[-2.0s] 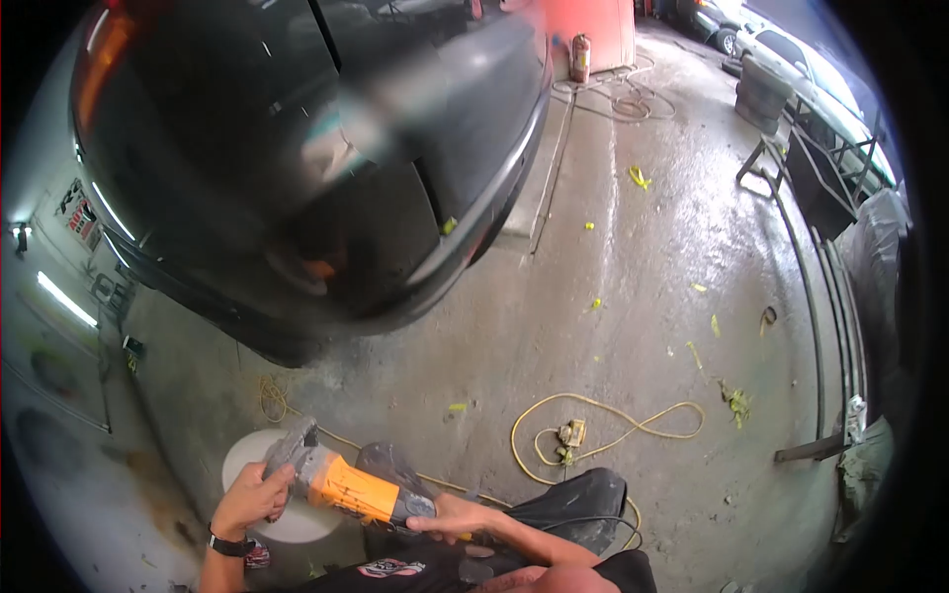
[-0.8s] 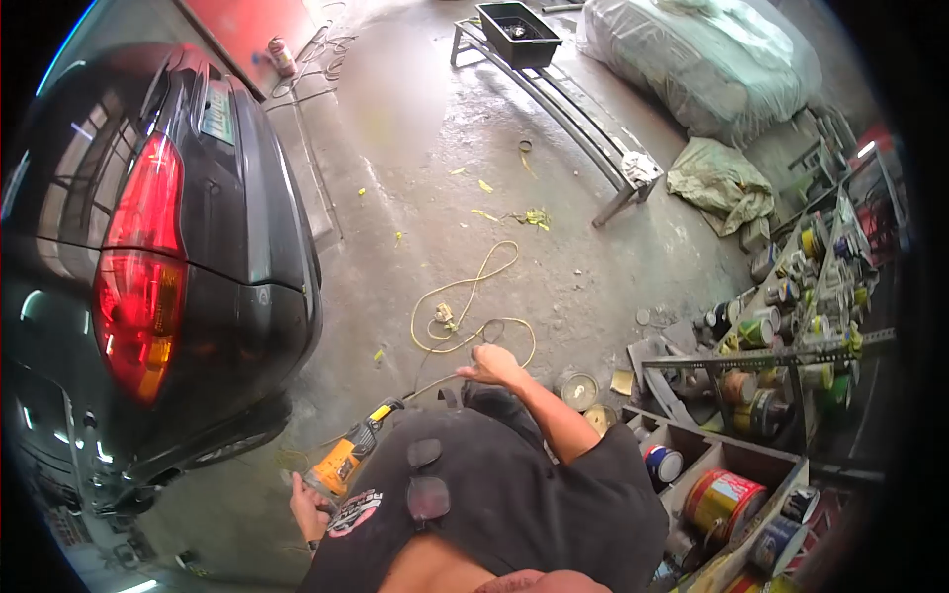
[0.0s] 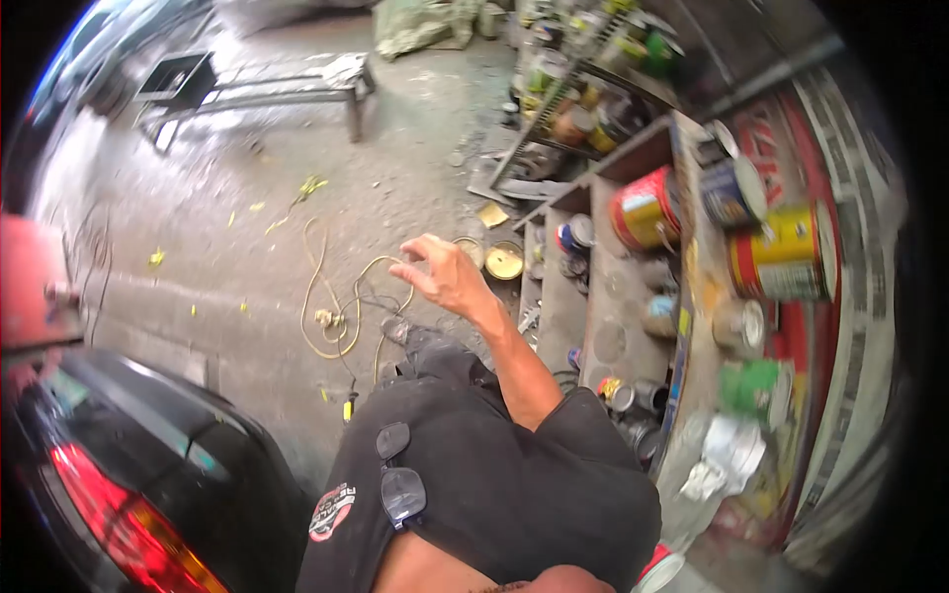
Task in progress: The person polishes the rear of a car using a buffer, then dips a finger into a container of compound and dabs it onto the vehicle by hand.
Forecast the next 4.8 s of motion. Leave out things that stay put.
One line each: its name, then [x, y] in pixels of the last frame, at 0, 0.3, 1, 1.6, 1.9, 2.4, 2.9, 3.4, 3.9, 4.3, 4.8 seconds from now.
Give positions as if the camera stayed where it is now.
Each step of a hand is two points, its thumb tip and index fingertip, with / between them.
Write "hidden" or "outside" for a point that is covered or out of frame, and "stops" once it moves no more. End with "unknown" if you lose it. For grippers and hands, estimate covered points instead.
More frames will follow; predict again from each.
orange electric buffer: [348, 414] [346, 404] [341, 384] [334, 412] [339, 414] [346, 393] [350, 322] [327, 253] [289, 194] [306, 155] [309, 155]
red and white compound tub: [658, 571] [658, 571] [653, 563] [721, 521] [448, 176] [264, 5] [212, 51] [178, 103] [228, 86] [261, 75] [243, 82]
left hand: [313, 457]/[328, 466] [302, 415]/[314, 426] [304, 383]/[314, 396] [303, 417]/[317, 422] [313, 431]/[327, 431] [333, 438]/[351, 423] [355, 371]/[361, 347] [337, 293]/[339, 266] [294, 219]/[307, 200] [313, 164]/[324, 143] [303, 168]/[316, 149]
right hand: [397, 271]/[409, 251] [535, 305]/[569, 281] [675, 545]/[688, 569] [724, 501]/[773, 490] [521, 202]/[568, 111] [276, 19]/outside [221, 58]/[198, 39] [185, 104]/[159, 101] [230, 96]/[218, 83] [260, 88]/[256, 73] [248, 94]/[250, 82]

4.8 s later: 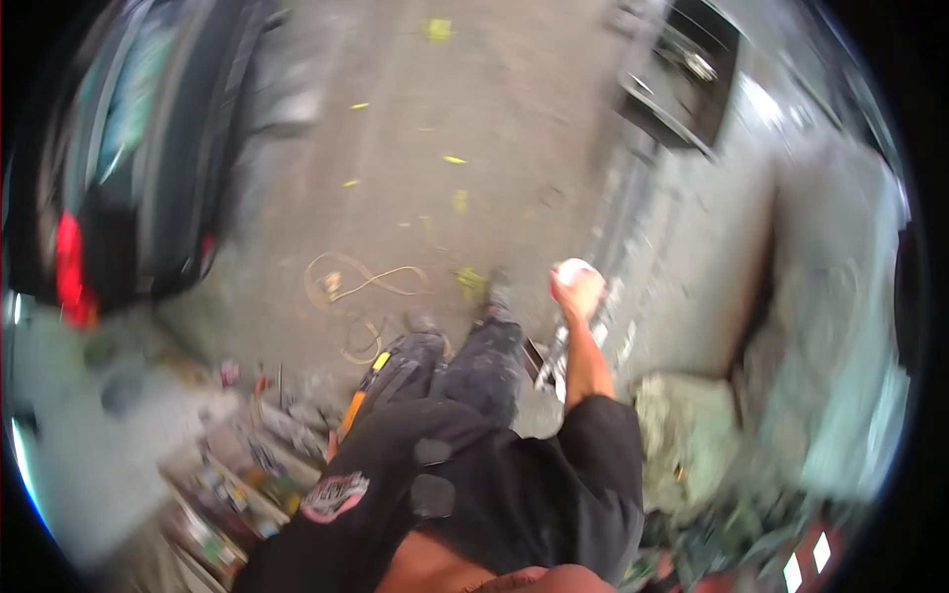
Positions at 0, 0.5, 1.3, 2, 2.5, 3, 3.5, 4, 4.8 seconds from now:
red and white compound tub: [572, 277] [612, 269] [593, 286] [618, 295] stops
left hand: [320, 420]/[338, 433] [311, 436]/[329, 449] [304, 429]/[318, 443] [303, 430]/[315, 444] [304, 429]/[314, 444] [306, 432]/[314, 448] [327, 414]/[335, 432] [315, 433]/[329, 449] [318, 430]/[329, 441]
right hand: [552, 278]/[591, 271] [598, 261]/[627, 266] [580, 278]/[606, 288] [605, 284]/[630, 296] [593, 305]/[626, 299] [601, 297]/[605, 309] [608, 275]/[612, 292] [609, 275]/[611, 291] [625, 293]/[615, 302]

